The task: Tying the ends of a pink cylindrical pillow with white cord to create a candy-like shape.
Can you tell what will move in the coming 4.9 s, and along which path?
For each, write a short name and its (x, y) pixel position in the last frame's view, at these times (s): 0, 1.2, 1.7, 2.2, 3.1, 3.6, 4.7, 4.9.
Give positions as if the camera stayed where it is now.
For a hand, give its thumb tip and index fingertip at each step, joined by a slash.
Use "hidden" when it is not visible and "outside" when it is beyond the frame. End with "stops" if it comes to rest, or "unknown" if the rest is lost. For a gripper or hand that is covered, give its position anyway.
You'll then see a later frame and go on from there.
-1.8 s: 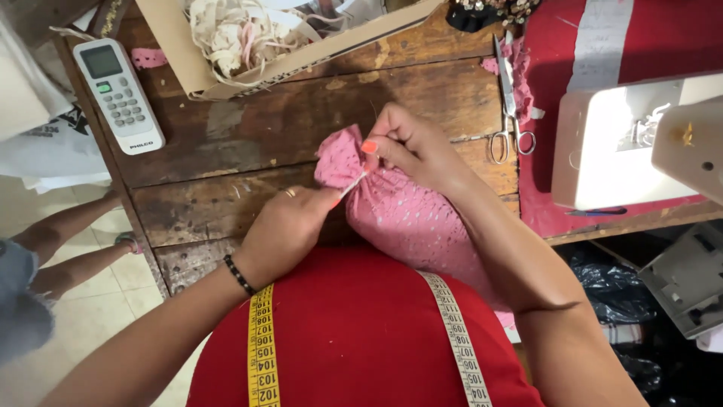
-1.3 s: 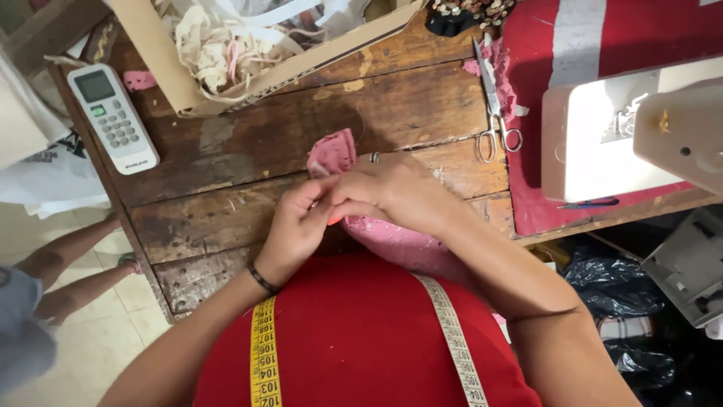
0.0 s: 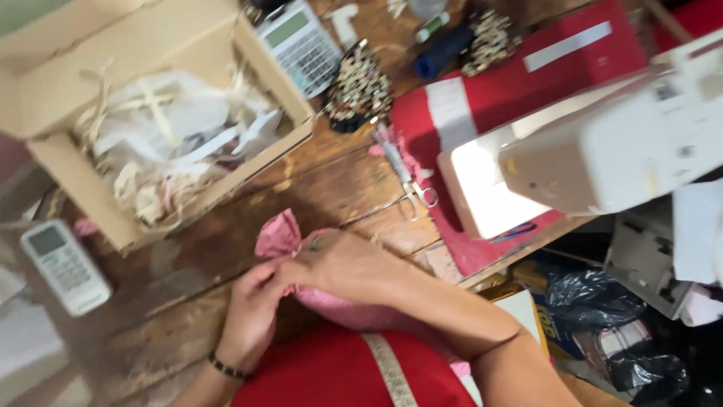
pink cylindrical pillow: (367, 313) (360, 293) (362, 293) (360, 293) (363, 292) (366, 296) (357, 301) (353, 298)
white cord: hidden (279, 253) (284, 257) (285, 255) (290, 255) (293, 252) (282, 277) (280, 263)
left hand: (293, 272)/(295, 260) (281, 257)/(279, 253) (285, 263)/(283, 253) (284, 261)/(284, 250) (292, 274)/(285, 266) (296, 265)/(284, 275) (271, 242)/(271, 236) (273, 256)/(268, 244)
right hand: (297, 272)/(280, 272) (286, 253)/(298, 255) (288, 253)/(292, 251) (289, 253)/(290, 249) (298, 243)/(293, 234) (289, 243)/(294, 238) (282, 272)/(280, 266) (288, 263)/(273, 249)

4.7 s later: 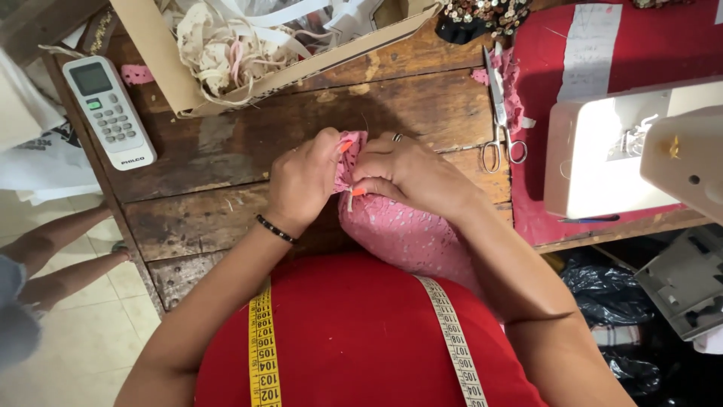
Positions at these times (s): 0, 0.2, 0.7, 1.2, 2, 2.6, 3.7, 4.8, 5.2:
pink cylindrical pillow: (420, 243) (426, 242) (433, 225) (443, 241) (413, 234) (380, 243) (404, 294) (365, 286) (380, 239)
white cord: (349, 196) (358, 181) (327, 184) (295, 217) (278, 203) (251, 226) hidden hidden hidden
left hand: (339, 152)/(338, 145) (343, 170)/(341, 154) (297, 185)/(293, 186) (280, 231)/(276, 222) (265, 234)/(267, 216) (205, 209)/(221, 221) (294, 286)/(289, 250) (219, 253)/(204, 202) (231, 208)/(220, 209)
right hand: (351, 191)/(349, 184) (368, 184)/(352, 163) (369, 256)/(364, 161) (350, 263)/(336, 194) (510, 271)/(537, 235) (521, 248)/(509, 239) (530, 311)/(532, 305) (462, 310)/(498, 250) (545, 251)/(517, 243)

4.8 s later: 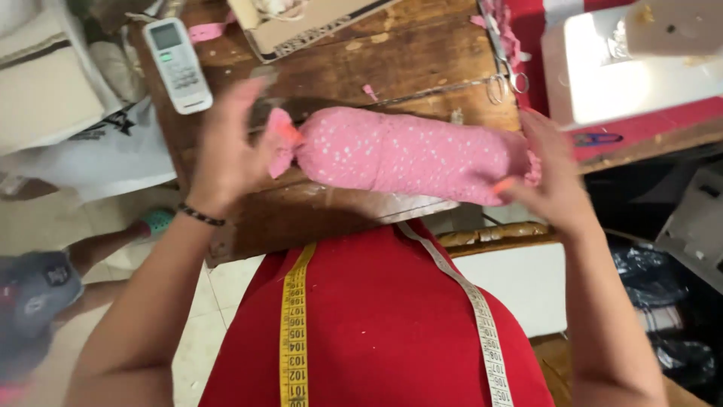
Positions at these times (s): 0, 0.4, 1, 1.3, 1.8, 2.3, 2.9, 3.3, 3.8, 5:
pink cylindrical pillow: (409, 156) (410, 160) (427, 154) (412, 142) (417, 145) (435, 145) (447, 175) (459, 168) (462, 165) (458, 156)
white cord: hidden hidden (537, 196) (537, 188) (537, 174) (527, 180) (528, 175) (536, 163) (532, 168) (520, 162)
left hand: (287, 116)/(273, 78) (279, 132)/(270, 133) (305, 93)/(298, 69) (461, 216)/(521, 138) (454, 202)/(524, 142) (453, 216)/(536, 157) (457, 142)/(467, 140) (524, 172)/(539, 158) (522, 168)/(538, 165) (513, 160)/(512, 153)
right hand: (496, 188)/(521, 116) (562, 161)/(535, 165) (574, 189)/(551, 187) (539, 168)/(528, 180) (558, 169)/(547, 166) (520, 188)/(556, 157) (537, 191)/(528, 182) (541, 172)/(554, 161) (530, 160)/(539, 141) (539, 157)/(543, 149)

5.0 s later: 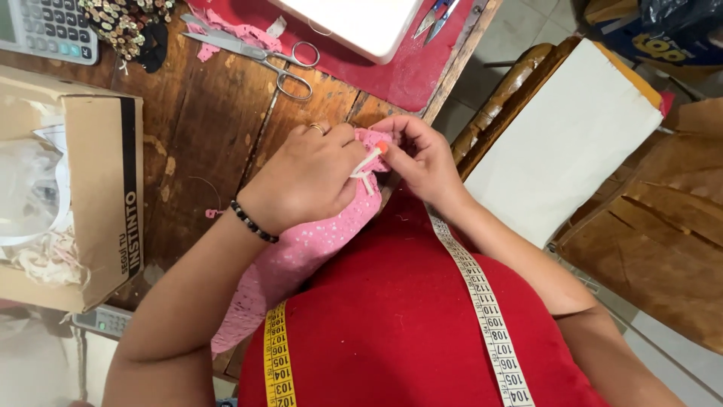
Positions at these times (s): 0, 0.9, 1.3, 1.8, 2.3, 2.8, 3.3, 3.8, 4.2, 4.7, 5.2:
pink cylindrical pillow: (291, 253) (283, 260) (284, 263) (294, 257) (294, 256) (290, 250) (305, 229) (292, 239) (298, 240) (271, 231) (282, 226)
white cord: (365, 170) (354, 171) (356, 173) (392, 188) (337, 146) (319, 129) (322, 139) (387, 163) (382, 158) (377, 152) (389, 177)
left hand: (355, 181)/(351, 166) (346, 185)/(343, 173) (347, 187)/(341, 177) (343, 164)/(342, 165) (341, 158)/(341, 161) (319, 145)/(317, 161) (326, 141)/(334, 141) (390, 174)/(385, 148) (377, 166)/(373, 156) (372, 158)/(366, 152) (376, 200)/(379, 199)
right hand: (378, 146)/(377, 127) (364, 186)/(362, 179) (363, 186)/(365, 178) (407, 195)/(408, 191) (359, 180)/(364, 169) (375, 185)/(367, 168) (399, 152)/(405, 142) (391, 152)/(374, 137) (404, 194)/(399, 151) (378, 213)/(370, 201) (389, 177)/(389, 169)

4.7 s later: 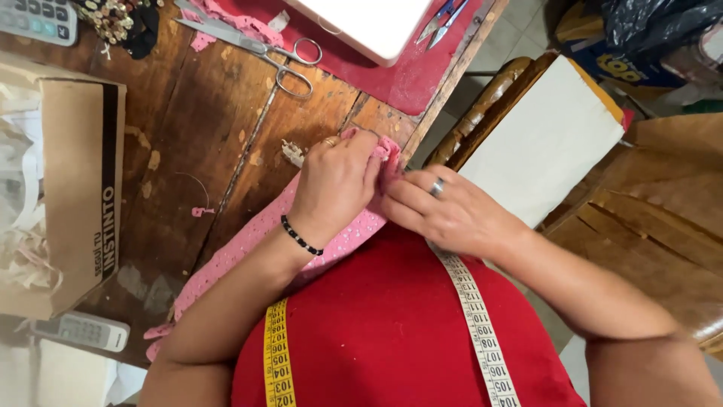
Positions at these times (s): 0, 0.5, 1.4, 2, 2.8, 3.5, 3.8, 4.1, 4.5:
pink cylindrical pillow: (277, 232) (286, 226) (285, 227) (285, 222) (278, 224) (286, 225) (284, 223) (280, 227) (287, 222)
white cord: (383, 154) (396, 179) (408, 198) (394, 189) (365, 171) (373, 174) (383, 183) (372, 176) (383, 193)
left hand: (377, 159)/(372, 153) (384, 202)/(388, 201) (392, 216)/(391, 220) (382, 212)/(378, 211) (367, 197)/(367, 195) (370, 201)/(371, 202) (372, 204)/(376, 203) (371, 195)/(372, 192) (368, 205)/(368, 205)
right hand: (392, 215)/(380, 203) (394, 179)/(393, 171) (387, 156)/(395, 155) (411, 164)/(409, 150) (379, 145)/(362, 132) (414, 155)/(411, 153) (384, 147)/(384, 146) (381, 157)/(388, 159) (375, 176)/(369, 116)

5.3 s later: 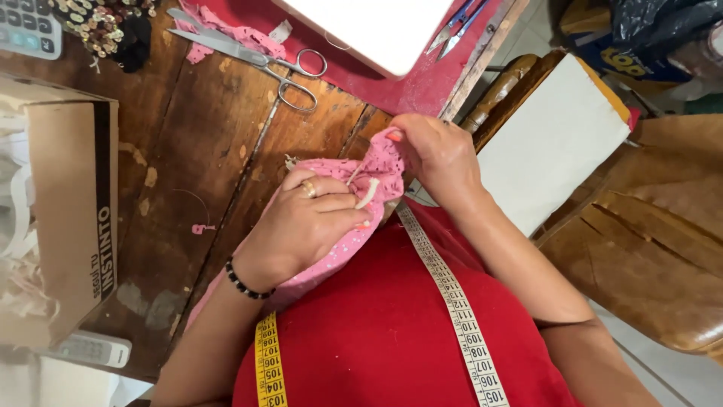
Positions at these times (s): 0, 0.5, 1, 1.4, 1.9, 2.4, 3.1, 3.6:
pink cylindrical pillow: (288, 246) (283, 253) (282, 260) (281, 260) (294, 286) (295, 295) (298, 294) (302, 293)
white cord: (368, 194) (381, 202) (375, 206) (375, 196) (367, 214) (366, 223) (365, 223) (370, 213)
left hand: (366, 222)/(369, 219) (371, 225)/(376, 219) (371, 234)/(366, 234) (369, 225)/(377, 219) (377, 222)/(375, 197) (370, 218)/(364, 211) (347, 218)/(349, 213) (355, 223)/(353, 222)
right hand: (390, 136)/(388, 126) (371, 176)/(390, 165) (374, 145)/(373, 127) (388, 171)/(396, 136) (379, 220)/(379, 213) (358, 239)/(374, 225) (369, 250)/(368, 244) (367, 242)/(374, 214)

